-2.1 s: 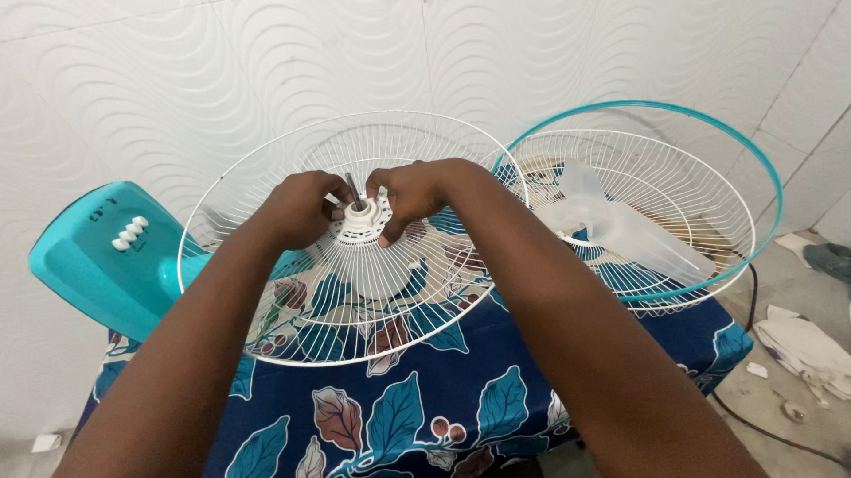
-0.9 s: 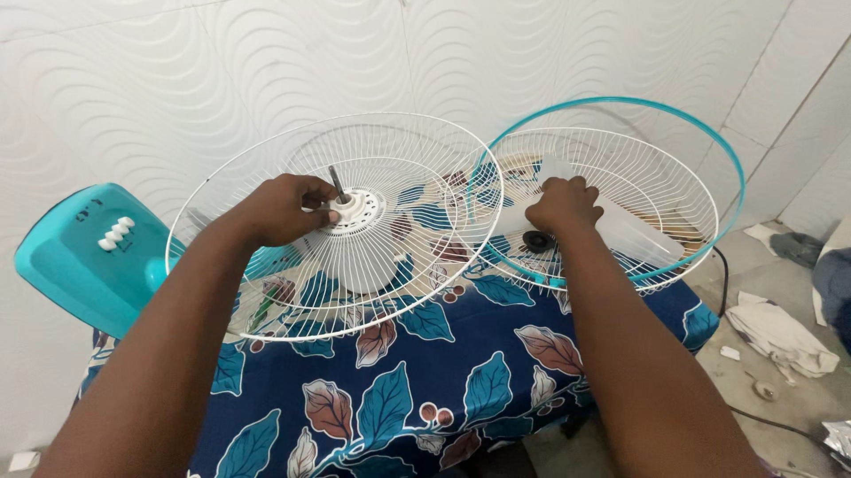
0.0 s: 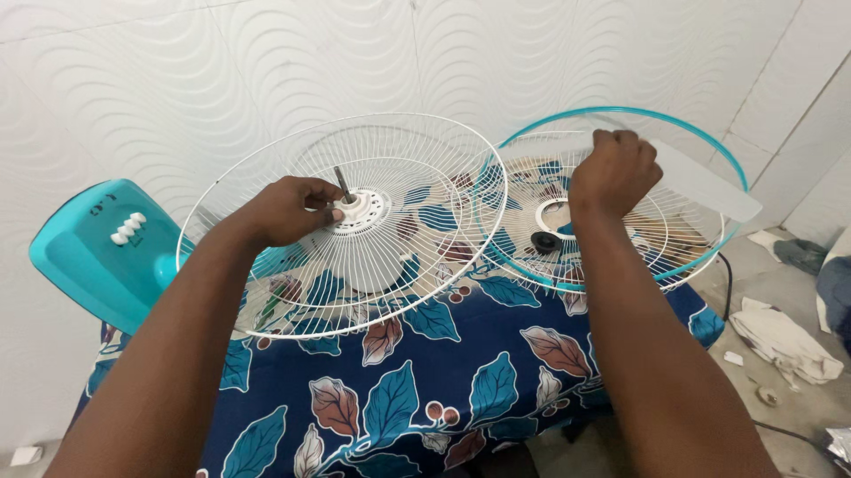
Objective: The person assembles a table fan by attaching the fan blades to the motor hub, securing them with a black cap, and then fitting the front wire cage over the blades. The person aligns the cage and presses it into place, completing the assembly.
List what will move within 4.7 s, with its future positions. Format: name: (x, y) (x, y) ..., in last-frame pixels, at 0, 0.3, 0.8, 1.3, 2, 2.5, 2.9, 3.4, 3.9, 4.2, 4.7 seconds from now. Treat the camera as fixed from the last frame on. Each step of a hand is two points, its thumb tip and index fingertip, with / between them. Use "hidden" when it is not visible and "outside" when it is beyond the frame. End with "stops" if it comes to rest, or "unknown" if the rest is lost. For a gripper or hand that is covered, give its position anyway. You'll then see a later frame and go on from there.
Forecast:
translucent white fan blade: (625, 159) (531, 107) (346, 162) (332, 165) (331, 187) (336, 189) (337, 187) (339, 185) (343, 179) stops
left hand: (339, 220)/(337, 199) (337, 222)/(337, 201) (331, 218)/(337, 213) (328, 214)/(325, 209) (298, 164)/(333, 194) (315, 187)/(291, 216) (312, 183)/(292, 204) (310, 182)/(291, 200) (430, 137)/(418, 108) (541, 184)/(548, 162) (546, 258)/(549, 242)
right hand: (601, 156)/(599, 137) (548, 108)/(532, 79) (366, 155)/(347, 147) (362, 151)/(339, 142) (375, 175)/(343, 167) (366, 205)/(349, 180) (367, 193)/(354, 185) (371, 175)/(363, 166) (476, 92)/(476, 88) (568, 110)/(568, 114) (546, 223)/(556, 218)

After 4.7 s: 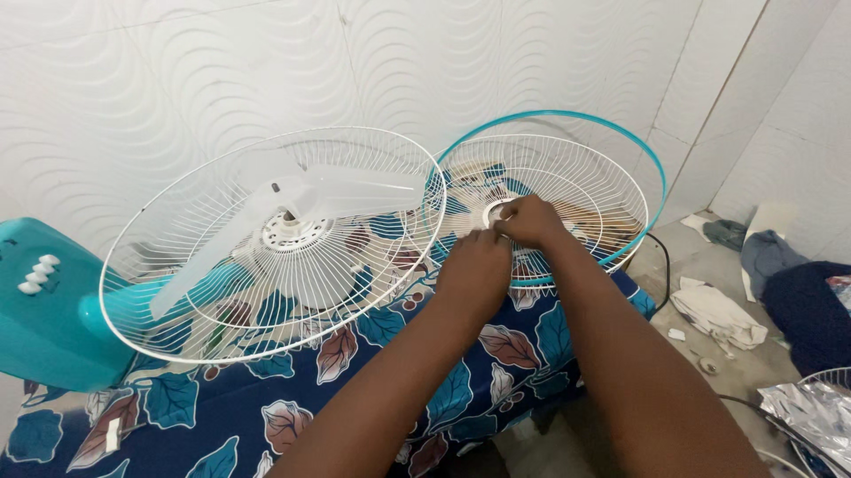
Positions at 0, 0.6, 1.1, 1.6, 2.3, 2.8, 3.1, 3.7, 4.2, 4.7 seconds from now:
translucent white fan blade: (281, 197) (281, 197) (281, 197) (281, 197) (312, 220) (277, 208) (265, 201) (265, 201) (279, 205) (277, 205)
black blade cap: (490, 240) (486, 236) (498, 222) (492, 189) (378, 220) (335, 205) (277, 171) (258, 178) (273, 189) (269, 189)
left hand: (495, 261)/(496, 245) (488, 250)/(482, 232) (499, 233)/(489, 209) (488, 219)/(474, 185) (323, 213)/(305, 211) (274, 192)/(254, 180) (257, 205)/(242, 197) (265, 205)/(262, 183) (267, 193)/(265, 185) (260, 182)/(266, 185)
right hand: (496, 225)/(505, 220) (485, 235)/(490, 236) (501, 203)/(500, 208) (480, 157)/(486, 172) (376, 203)/(394, 190) (337, 188)/(353, 189) (280, 155)/(298, 157) (282, 182)/(280, 169) (279, 183)/(288, 176) (284, 192)/(269, 169)

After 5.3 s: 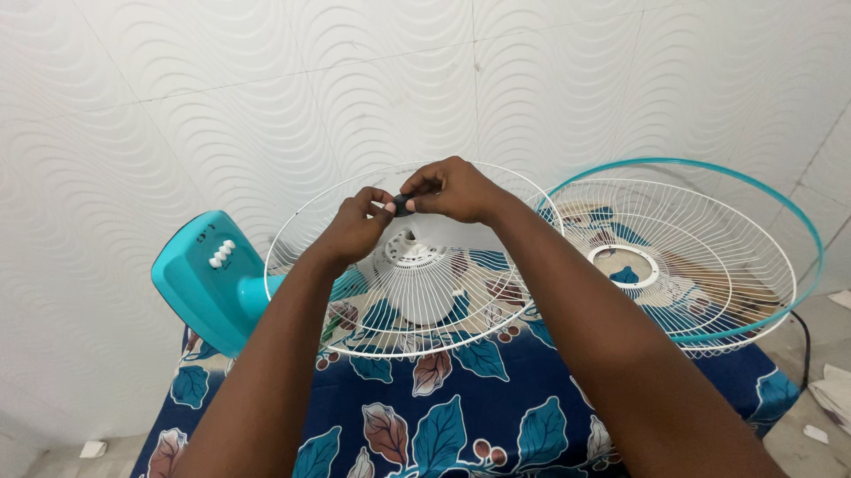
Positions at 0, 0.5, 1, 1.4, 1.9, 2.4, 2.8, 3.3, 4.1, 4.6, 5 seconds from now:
left hand: (395, 209)/(391, 203) (392, 209)/(395, 196) (393, 210)/(392, 203) (396, 212)/(390, 199) (398, 212)/(396, 202) (408, 219)/(393, 210) stops

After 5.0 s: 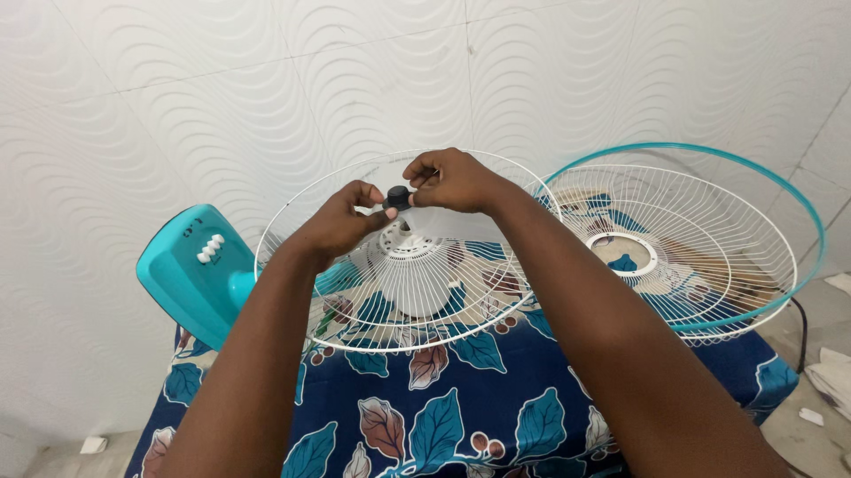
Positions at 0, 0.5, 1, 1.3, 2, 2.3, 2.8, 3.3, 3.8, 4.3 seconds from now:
translucent white fan blade: (408, 215) (409, 215) (407, 219) (409, 219) (412, 220) (415, 220) (424, 216) (425, 214) (429, 213) (399, 236)
left hand: (399, 214)/(383, 201) (394, 213)/(384, 197) (408, 204)/(384, 201) (406, 201)/(398, 190) (409, 200)/(381, 217) (416, 201)/(386, 199) (418, 191)/(389, 207) (420, 196)/(391, 210) (415, 187)/(391, 206) (423, 193)/(389, 218)
right hand: (414, 202)/(409, 180) (415, 203)/(409, 178) (410, 221)/(409, 176) (410, 220)/(409, 174) (413, 221)/(409, 174) (416, 226)/(409, 173) (418, 241)/(410, 170) (418, 239)/(411, 165) (418, 242)/(413, 166) (474, 159)/(485, 151)

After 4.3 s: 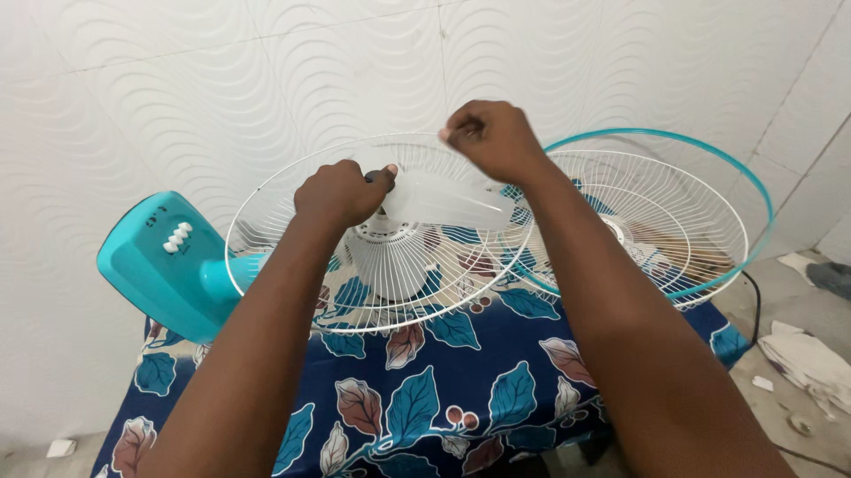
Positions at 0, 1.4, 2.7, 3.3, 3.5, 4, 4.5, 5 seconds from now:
teal plastic rim ring: (633, 215) (583, 193) (368, 195) (364, 204) (366, 210) (366, 214) (366, 229) (364, 230)
left hand: (393, 173)/(358, 199) (327, 160)/(332, 175) (223, 204)/(234, 206) (204, 227)/(209, 227) (206, 232)/(209, 228) (209, 241)/(215, 243) (209, 247)/(209, 249) (214, 242)/(210, 251)
right hand: (443, 137)/(454, 130) (490, 158)/(488, 149) (431, 162)/(457, 161) (521, 185)/(527, 142) (519, 187)/(521, 154) (516, 193)/(518, 163) (518, 195)/(521, 169) (515, 195)/(518, 175)

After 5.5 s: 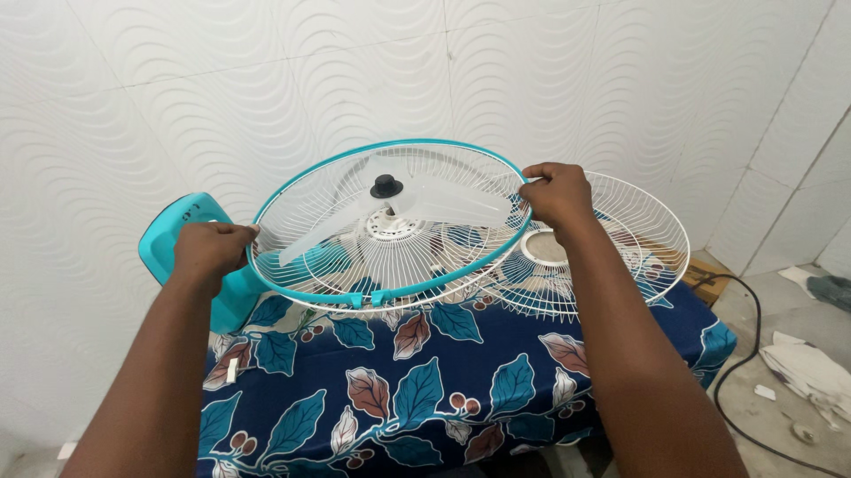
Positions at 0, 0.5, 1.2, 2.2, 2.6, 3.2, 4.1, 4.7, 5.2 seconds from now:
teal plastic rim ring: (390, 219) (391, 224) (401, 229) (391, 222) (392, 223) (394, 226) (390, 244) stops
left hand: (255, 229)/(249, 241) (255, 232)/(248, 244) (279, 263)/(268, 251) (255, 242)/(250, 245) (256, 243)/(251, 246) (258, 224)/(264, 231) (279, 196)/(266, 217) (277, 200)/(270, 225) (277, 201)/(270, 227)
right hand: (524, 193)/(525, 176) (525, 196)/(528, 178) (521, 205)/(526, 185) (523, 196)/(530, 180) (524, 191)/(530, 176) (521, 173)/(520, 175) (518, 167)/(523, 184) (493, 147)/(490, 153) (490, 153)/(493, 160)

